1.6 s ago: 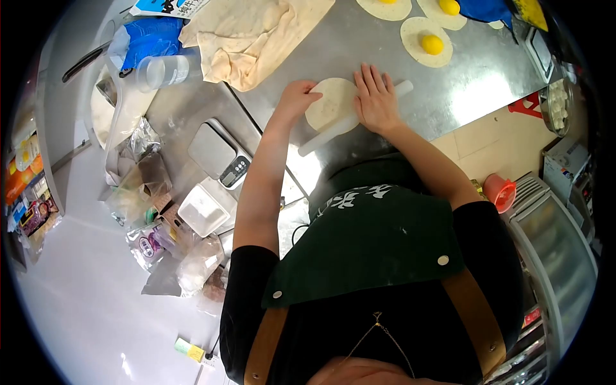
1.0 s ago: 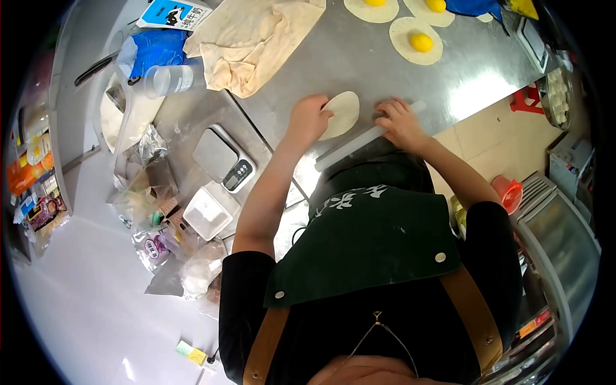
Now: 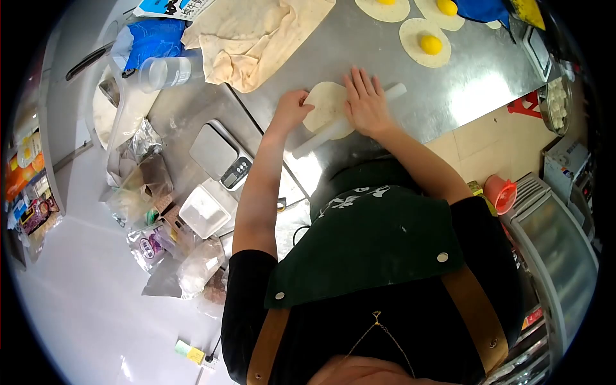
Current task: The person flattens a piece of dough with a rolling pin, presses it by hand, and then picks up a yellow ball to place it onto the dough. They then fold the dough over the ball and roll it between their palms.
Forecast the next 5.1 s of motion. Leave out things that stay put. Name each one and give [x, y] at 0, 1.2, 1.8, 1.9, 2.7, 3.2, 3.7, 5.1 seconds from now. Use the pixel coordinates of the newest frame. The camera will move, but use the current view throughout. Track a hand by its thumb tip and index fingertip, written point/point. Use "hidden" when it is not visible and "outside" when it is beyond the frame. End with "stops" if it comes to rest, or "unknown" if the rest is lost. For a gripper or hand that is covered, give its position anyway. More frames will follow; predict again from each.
large round dough wrapper: [328, 110] [337, 112] [333, 111] [334, 112] [340, 110] [340, 110] [340, 110] [360, 108]
white rolling pin: [350, 120] [357, 124] [355, 126] [353, 122] [376, 132] [362, 129] [373, 140] [373, 62]
left hand: [311, 106]/[310, 102] [320, 122]/[315, 109] [320, 108]/[318, 106] [323, 108]/[321, 106] [318, 121]/[314, 112] [319, 108]/[319, 102] [321, 119]/[318, 117] [352, 117]/[354, 123]
right hand: [346, 98]/[347, 74] [366, 124]/[365, 108] [355, 103]/[356, 78] [353, 103]/[355, 79] [392, 135]/[389, 124] [369, 110]/[370, 89] [389, 140]/[387, 123] outside

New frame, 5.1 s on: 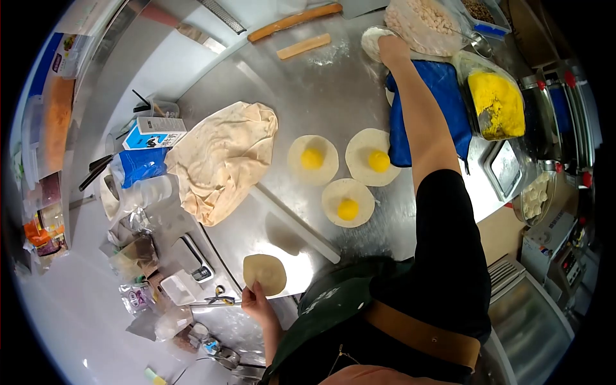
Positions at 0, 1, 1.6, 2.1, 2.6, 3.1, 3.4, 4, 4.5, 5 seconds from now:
large round dough wrapper: [265, 274] [233, 303] [224, 309] [227, 312] [222, 297] [259, 271] [259, 274] [234, 279] [230, 275] [235, 269]
left hand: [255, 282]/[259, 284] [226, 307]/[230, 303] [219, 310]/[221, 307] [222, 314]/[224, 311] [218, 297]/[216, 294] [251, 315]/[243, 310] [226, 299]/[220, 288] [213, 277]/[221, 265] [208, 276]/[217, 262] [209, 275]/[223, 258]
right hand: [385, 47]/[384, 45] [265, 254]/[262, 253] [256, 271]/[251, 269] [270, 264]/[262, 249] [255, 264]/[258, 247] [265, 257]/[246, 256] [265, 259]/[246, 258] [267, 259]/[269, 240] [236, 299]/[220, 283] [234, 311]/[216, 291]

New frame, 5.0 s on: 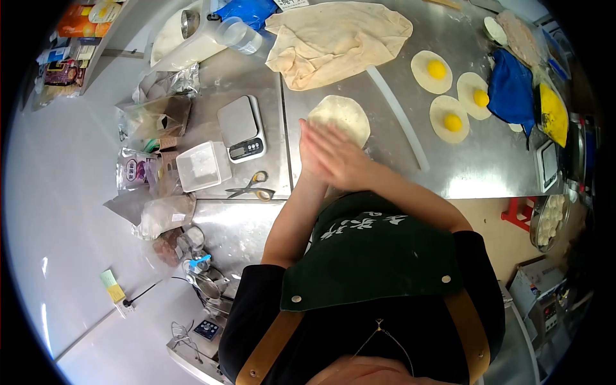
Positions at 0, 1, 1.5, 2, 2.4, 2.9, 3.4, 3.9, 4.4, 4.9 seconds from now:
large round dough wrapper: [339, 124] [355, 130] [312, 134] [295, 144] [322, 131] [312, 128] [309, 132] [320, 126] [329, 119] [327, 116]
left hand: [298, 121]/[326, 108] [302, 130]/[314, 121] [285, 133]/[302, 114] [271, 144]/[284, 125] [293, 138]/[308, 119] [287, 126]/[305, 108] [282, 128]/[300, 110] [287, 127]/[310, 106] [290, 123]/[312, 98] [292, 119]/[318, 101]
right hand: [316, 175]/[311, 133] [390, 101]/[348, 104] [359, 141]/[370, 116] [352, 163]/[349, 140] [306, 182]/[296, 147] [324, 200]/[309, 167] [351, 128]/[356, 107] [315, 156]/[323, 118] [308, 143]/[310, 105] [313, 174]/[315, 135]

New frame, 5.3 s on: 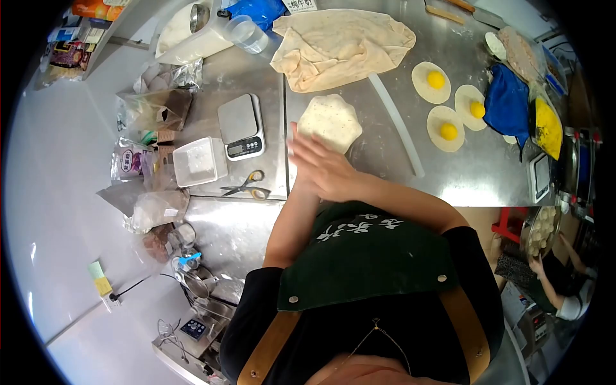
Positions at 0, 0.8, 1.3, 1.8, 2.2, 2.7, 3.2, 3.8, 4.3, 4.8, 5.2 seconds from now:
large round dough wrapper: [329, 125] [384, 114] [491, 183] [500, 194] [504, 184] [506, 177] [507, 175] [514, 135] [504, 133] [500, 143] [500, 143]
blue cloth: [506, 102] [506, 102] [506, 102] [509, 105] [513, 104] [514, 105] [513, 100] [509, 88] [518, 94] [510, 108] [510, 108]
left hand: [290, 127]/[316, 110] [360, 87]/[398, 89] [491, 216]/[498, 206] [520, 147]/[523, 144] [525, 143]/[525, 140] [530, 128]/[529, 126] [530, 138]/[529, 133] [531, 80]/[531, 82] [539, 105]/[538, 106] [505, 131]/[509, 125] [499, 128]/[501, 127]
right hand: [304, 176]/[291, 150] [438, 147]/[430, 131] [511, 194]/[502, 173] [517, 202]/[513, 184] [521, 190]/[516, 174] [522, 184]/[517, 168] [523, 182]/[518, 165] [531, 146]/[523, 132] [520, 147]/[515, 147] [523, 143]/[523, 143] [523, 147]/[524, 146]

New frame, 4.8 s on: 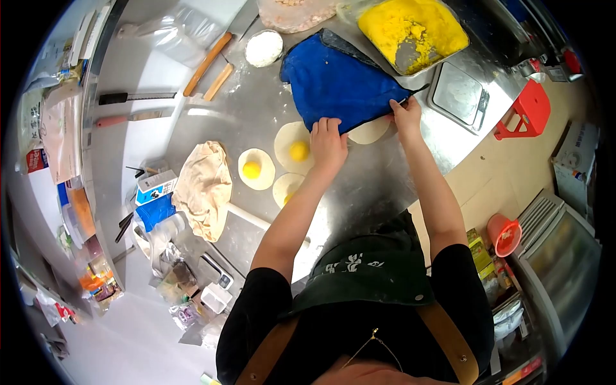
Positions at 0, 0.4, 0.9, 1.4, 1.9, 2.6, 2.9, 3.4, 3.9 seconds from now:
white rolling pin: [266, 225] [266, 225] [266, 225] [266, 225] [257, 221] [238, 189] [222, 200] [220, 197] [230, 192]
blue cloth: [339, 85] [339, 84] [350, 91] [344, 91] stops
left hand: [342, 132]/[339, 123] [335, 136]/[335, 134] [362, 164]/[363, 154] [292, 236]/[291, 230] [246, 271]/[244, 268] [214, 237]/[208, 235] [191, 225]/[189, 224] [199, 225]/[194, 225] [204, 220]/[202, 221]
right hand: [391, 99]/[394, 95] [398, 100]/[401, 95] [408, 101]/[418, 95] [339, 198]/[343, 193] [278, 238]/[278, 230] [244, 204]/[248, 194] [226, 212]/[217, 203] [200, 193]/[197, 187] [244, 213]/[241, 204]

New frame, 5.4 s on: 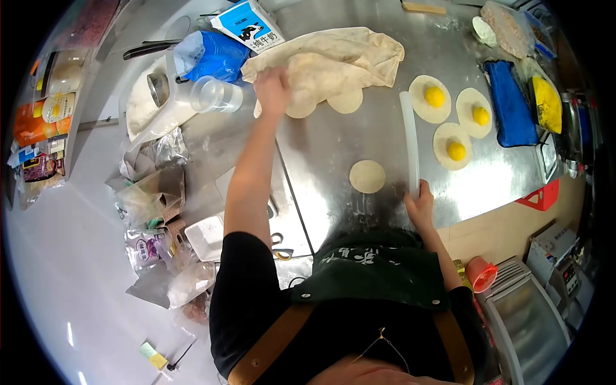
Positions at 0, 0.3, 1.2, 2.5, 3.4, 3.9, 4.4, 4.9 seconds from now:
white rolling pin: [412, 148] [413, 144] [439, 183] [387, 200] [377, 198] [379, 208] [379, 196] [376, 195]
beige cloth: [324, 64] [319, 82] [317, 116] stops
small round dough disc: [367, 176] [367, 176] [396, 190] [363, 183] [361, 184] [364, 191] [358, 187] [356, 185]
left hand: [283, 77]/[284, 70] [284, 148]/[285, 144] [392, 174]/[390, 168] [356, 173]/[351, 171] [349, 177]/[346, 171] [359, 187]/[356, 181] [347, 188]/[343, 183] [347, 178]/[345, 170]
right hand: [409, 193]/[415, 181] [409, 189]/[414, 179] [426, 217]/[432, 213] [402, 201]/[397, 194] [379, 180]/[388, 161] [384, 212]/[385, 198] [380, 196]/[381, 184] [372, 174]/[380, 156]

